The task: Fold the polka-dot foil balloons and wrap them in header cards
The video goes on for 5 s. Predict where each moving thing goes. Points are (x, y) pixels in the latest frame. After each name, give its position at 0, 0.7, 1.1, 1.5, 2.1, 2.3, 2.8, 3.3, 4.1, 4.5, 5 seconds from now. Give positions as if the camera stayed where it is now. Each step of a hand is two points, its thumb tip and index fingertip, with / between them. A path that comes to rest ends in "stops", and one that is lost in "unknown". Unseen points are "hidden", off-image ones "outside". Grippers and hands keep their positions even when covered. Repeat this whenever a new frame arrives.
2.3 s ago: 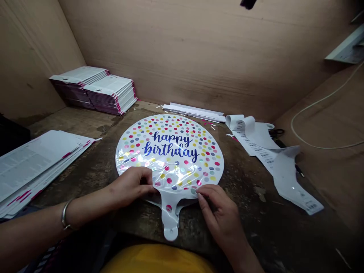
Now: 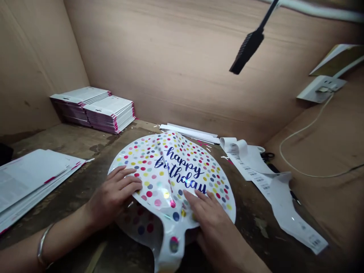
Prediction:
polka-dot happy birthday foil balloon: (176, 171) (167, 170) (168, 161) (168, 160) (168, 162) (168, 161) (166, 162) (167, 162) (175, 163) (169, 191) (166, 202)
left hand: (137, 195)/(145, 194) (122, 191)/(132, 188) (128, 160)/(124, 165) (129, 158)/(125, 160) (128, 158)/(125, 156) (156, 182)/(163, 167) (170, 200)/(175, 183) (117, 182)/(114, 167) (169, 182)/(170, 177) (152, 198)/(161, 193) (143, 204)/(153, 202)
right hand: (205, 225)/(183, 196) (215, 202)/(201, 196) (207, 171)/(207, 180) (209, 168)/(208, 174) (209, 173)/(210, 177) (210, 174)/(211, 177) (210, 197)/(211, 183) (194, 197)/(190, 183) (206, 200)/(200, 202) (209, 240)/(189, 206) (207, 213)/(192, 194)

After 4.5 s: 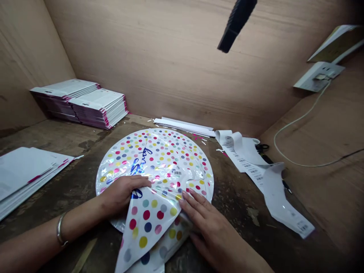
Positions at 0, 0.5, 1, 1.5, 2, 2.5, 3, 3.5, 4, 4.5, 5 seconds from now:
polka-dot happy birthday foil balloon: (160, 186) (158, 196) (169, 167) (163, 165) (165, 165) (165, 164) (165, 166) (162, 167) (175, 152) (162, 197) (164, 181)
left hand: (143, 193)/(153, 188) (134, 199)/(145, 197) (134, 173)/(136, 178) (138, 172)/(140, 169) (147, 170)/(152, 162) (170, 181)/(170, 163) (150, 171)/(155, 158) (157, 151)/(150, 150) (163, 148)/(166, 145) (136, 198)/(144, 197) (134, 187)/(135, 191)
right hand: (200, 231)/(180, 200) (199, 205)/(185, 187) (194, 175)/(193, 182) (192, 171)/(193, 177) (191, 175)/(191, 177) (182, 178)/(180, 165) (174, 180)/(180, 165) unknown

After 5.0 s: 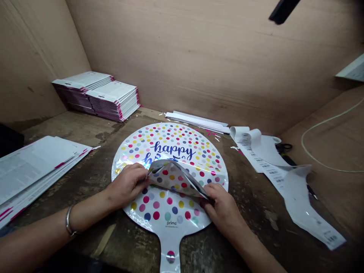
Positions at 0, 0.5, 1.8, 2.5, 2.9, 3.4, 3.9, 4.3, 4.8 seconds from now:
polka-dot happy birthday foil balloon: (177, 176) (175, 178) (180, 179) (180, 177) (184, 178) (177, 202) (181, 173) (182, 176) (182, 176)
left hand: (149, 180)/(149, 183) (147, 186)/(149, 187) (179, 177)/(180, 161) (179, 177)/(178, 161) (180, 190)/(183, 166) (161, 193)/(171, 195) (164, 185)/(164, 189) (167, 179)/(168, 176) (176, 196)/(185, 178)
right hand: (207, 200)/(199, 198) (205, 202)/(192, 197) (200, 177)/(200, 179) (197, 168)/(198, 158) (187, 166)/(189, 167) (200, 210)/(183, 190) (196, 189)/(193, 195) (195, 184)/(194, 186) (194, 198)/(186, 173)

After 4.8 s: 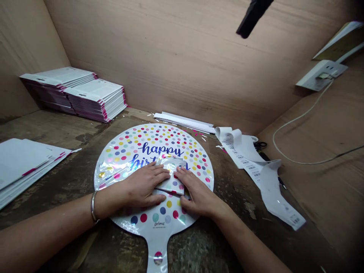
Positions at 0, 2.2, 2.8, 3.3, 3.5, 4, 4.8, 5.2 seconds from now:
polka-dot happy birthday foil balloon: (170, 176) (210, 175) (197, 195) (178, 193) (212, 190) (191, 202) hidden hidden
white printed header card: (18, 161) (74, 166) (164, 199) (155, 198) (158, 191) (158, 195) (165, 190) (168, 186)
left hand: (164, 195)/(173, 177) (80, 182)/(95, 169) (159, 228)/(170, 178) (159, 229)/(172, 176) (159, 221)/(169, 171) (160, 227)/(175, 174) (158, 216)/(173, 203) (159, 212)/(166, 199)
right hand: (182, 197)/(174, 172) (210, 190)/(213, 178) (203, 189)/(200, 181) (190, 185)/(187, 177) (215, 184)/(211, 178) (192, 191)/(187, 189) (189, 205)/(181, 191) (176, 204)/(177, 209)

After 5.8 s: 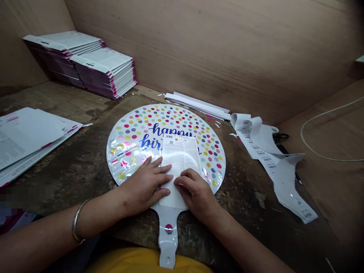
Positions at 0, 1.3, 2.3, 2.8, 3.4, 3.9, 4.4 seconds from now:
right hand: (179, 184)/(173, 186) (175, 182)/(172, 185) (172, 182)/(172, 186) (180, 182)/(176, 183) (182, 183)/(181, 187) (204, 209)/(203, 217) (191, 207)/(190, 183)

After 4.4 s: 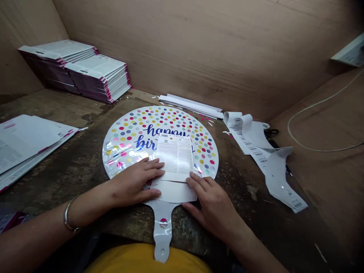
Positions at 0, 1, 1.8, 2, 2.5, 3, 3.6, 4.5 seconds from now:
white printed header card: (174, 165) (170, 158) (168, 155) (168, 154) (167, 152) (166, 151) (178, 152) (184, 160)
left hand: (159, 194)/(166, 173) (155, 189)/(162, 165) (153, 184)/(159, 160) (152, 183)/(159, 160) (159, 178)/(163, 178) (157, 166)/(155, 150) (175, 176)/(177, 165) (181, 179)/(180, 171)
right hand: (184, 201)/(183, 179) (183, 185)/(175, 179) (191, 187)/(180, 164) (189, 179)/(178, 167) (179, 179)/(173, 176) (175, 167)/(184, 161) (209, 173)/(202, 176) (197, 189)/(191, 175)

